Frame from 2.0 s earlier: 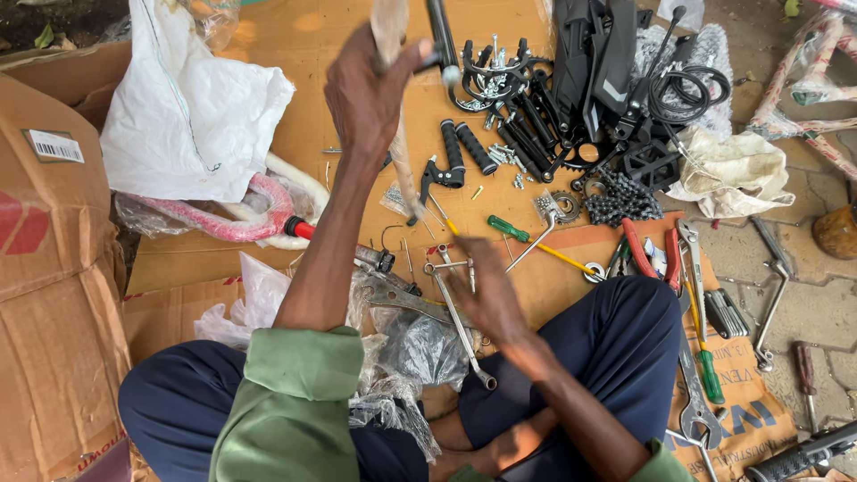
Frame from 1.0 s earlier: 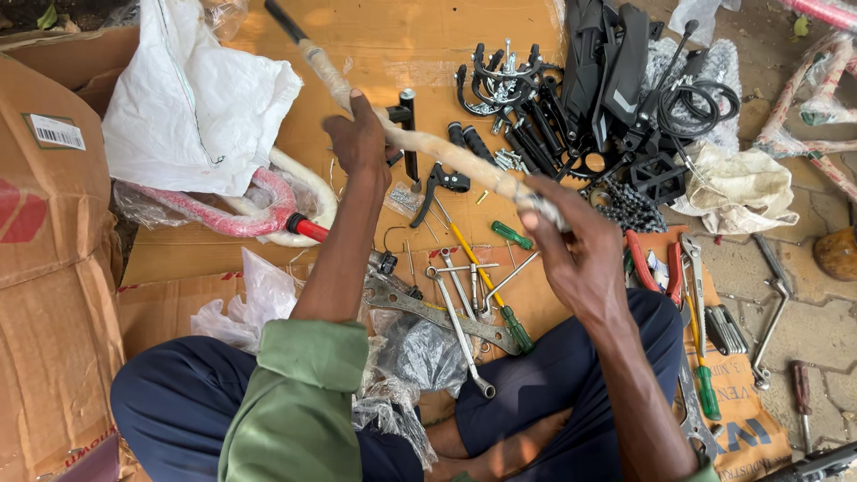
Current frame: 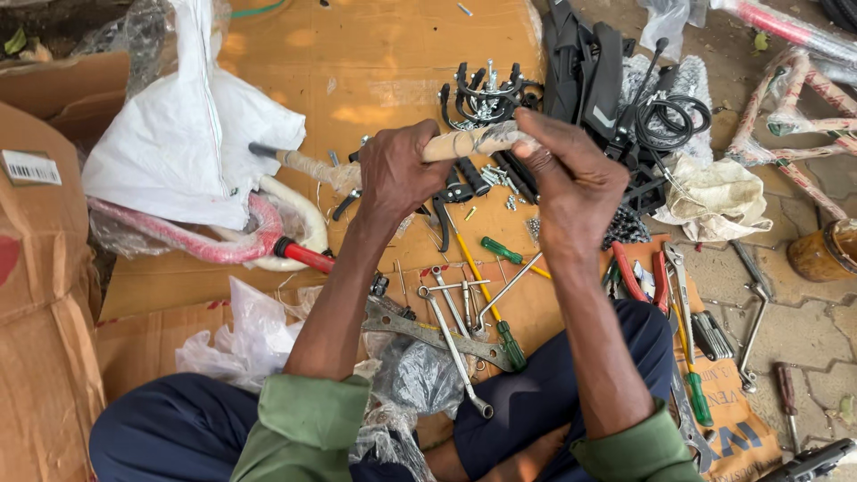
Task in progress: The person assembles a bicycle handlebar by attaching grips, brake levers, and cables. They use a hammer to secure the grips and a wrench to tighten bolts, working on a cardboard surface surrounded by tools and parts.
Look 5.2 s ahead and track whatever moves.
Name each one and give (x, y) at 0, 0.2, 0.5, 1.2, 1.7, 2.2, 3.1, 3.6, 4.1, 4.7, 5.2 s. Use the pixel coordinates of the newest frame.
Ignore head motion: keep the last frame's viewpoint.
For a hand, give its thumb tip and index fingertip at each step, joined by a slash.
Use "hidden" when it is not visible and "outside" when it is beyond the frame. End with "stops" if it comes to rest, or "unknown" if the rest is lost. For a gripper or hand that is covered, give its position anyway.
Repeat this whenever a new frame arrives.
black handlebar with stem and beige wrapping: (388, 163) (391, 160) (389, 158) (371, 148) (342, 158) (343, 163) (351, 168) (349, 164) (355, 168) (381, 164) (422, 162)
left hand: (453, 147)/(433, 149) (451, 142)/(430, 148) (449, 131)/(432, 129) (430, 134)/(412, 113) (327, 138)/(327, 144) (329, 144)/(327, 144) (334, 148)/(333, 148) (336, 146)/(335, 142) (339, 146)/(339, 148) (358, 126)/(358, 129) (459, 151)/(411, 131)
right hand: (519, 137)/(529, 113) (535, 109)/(532, 109) (520, 122)/(517, 124) (457, 110)/(477, 94) (477, 83)/(500, 106) (430, 110)/(444, 93) (394, 206)/(414, 185) (422, 185)/(400, 116) (407, 144)/(389, 115) (414, 207)/(428, 215) (418, 193)/(396, 206)

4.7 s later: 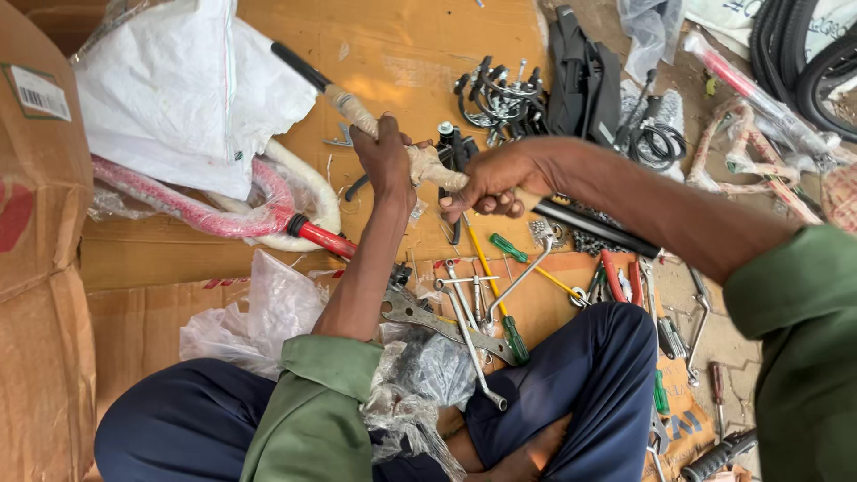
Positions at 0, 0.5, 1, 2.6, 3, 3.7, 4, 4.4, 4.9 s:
black handlebar with stem and beige wrapping: (414, 161) (460, 166) (464, 149) (374, 118) (392, 118) (440, 120) (449, 111) (447, 110) (436, 112)
silver double-ended ring spanner: (470, 344) (470, 344) (470, 344) (470, 344) (470, 344) (509, 309) (585, 161) (625, 9) (556, 54)
left hand: (389, 116)/(384, 118) (491, 159)/(439, 129) (490, 176)/(496, 138) (405, 112)/(401, 115) unknown
right hand: (450, 213)/(463, 222) (467, 201)/(436, 211) (604, 166)/(647, 137) (509, 294)/(487, 280) (446, 336)/(453, 328) (499, 271)/(480, 267) (526, 167)/(520, 175) (521, 124)/(517, 115) (541, 64)/(591, 25)

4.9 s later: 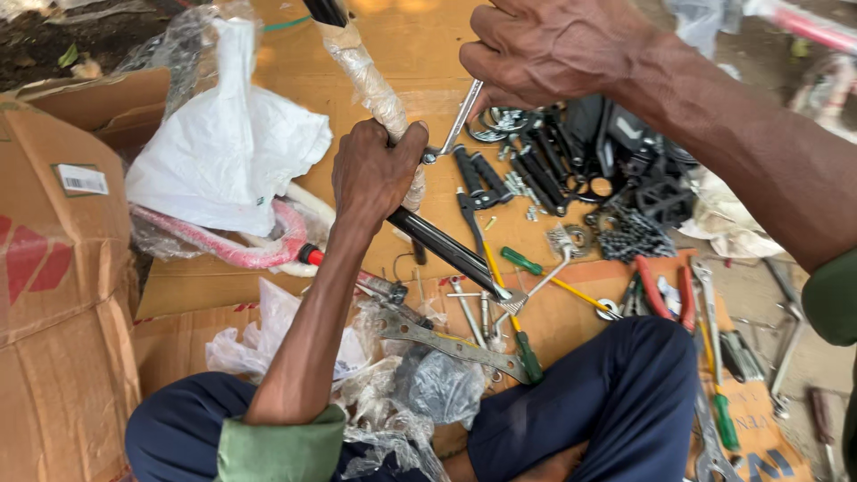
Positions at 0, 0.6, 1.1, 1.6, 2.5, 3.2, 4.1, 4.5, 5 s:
black handlebar with stem and beige wrapping: (403, 151) (393, 153) (345, 164) (353, 171) (426, 180) (418, 214) (413, 212) stops
silver double-ended ring spanner: (474, 91) (463, 83) (399, 86) (449, 123) (496, 356) stops
left hand: (421, 131)/(403, 164) (409, 137)/(391, 172) (349, 144)/(347, 181) (365, 152)/(364, 182) (446, 185)/(407, 183) (377, 51)/(360, 68) (332, 58)/(328, 74) (334, 59)/(328, 74) (333, 55)/(325, 67)
right hand: (489, 94)/(524, 52) (501, 61)/(530, 52) (419, 115)/(437, 72) (432, 147)/(467, 115) (497, 189)/(504, 181) (423, 165)/(419, 151) (464, 198)/(449, 220) (436, 226)/(454, 218) (429, 231)/(456, 216)

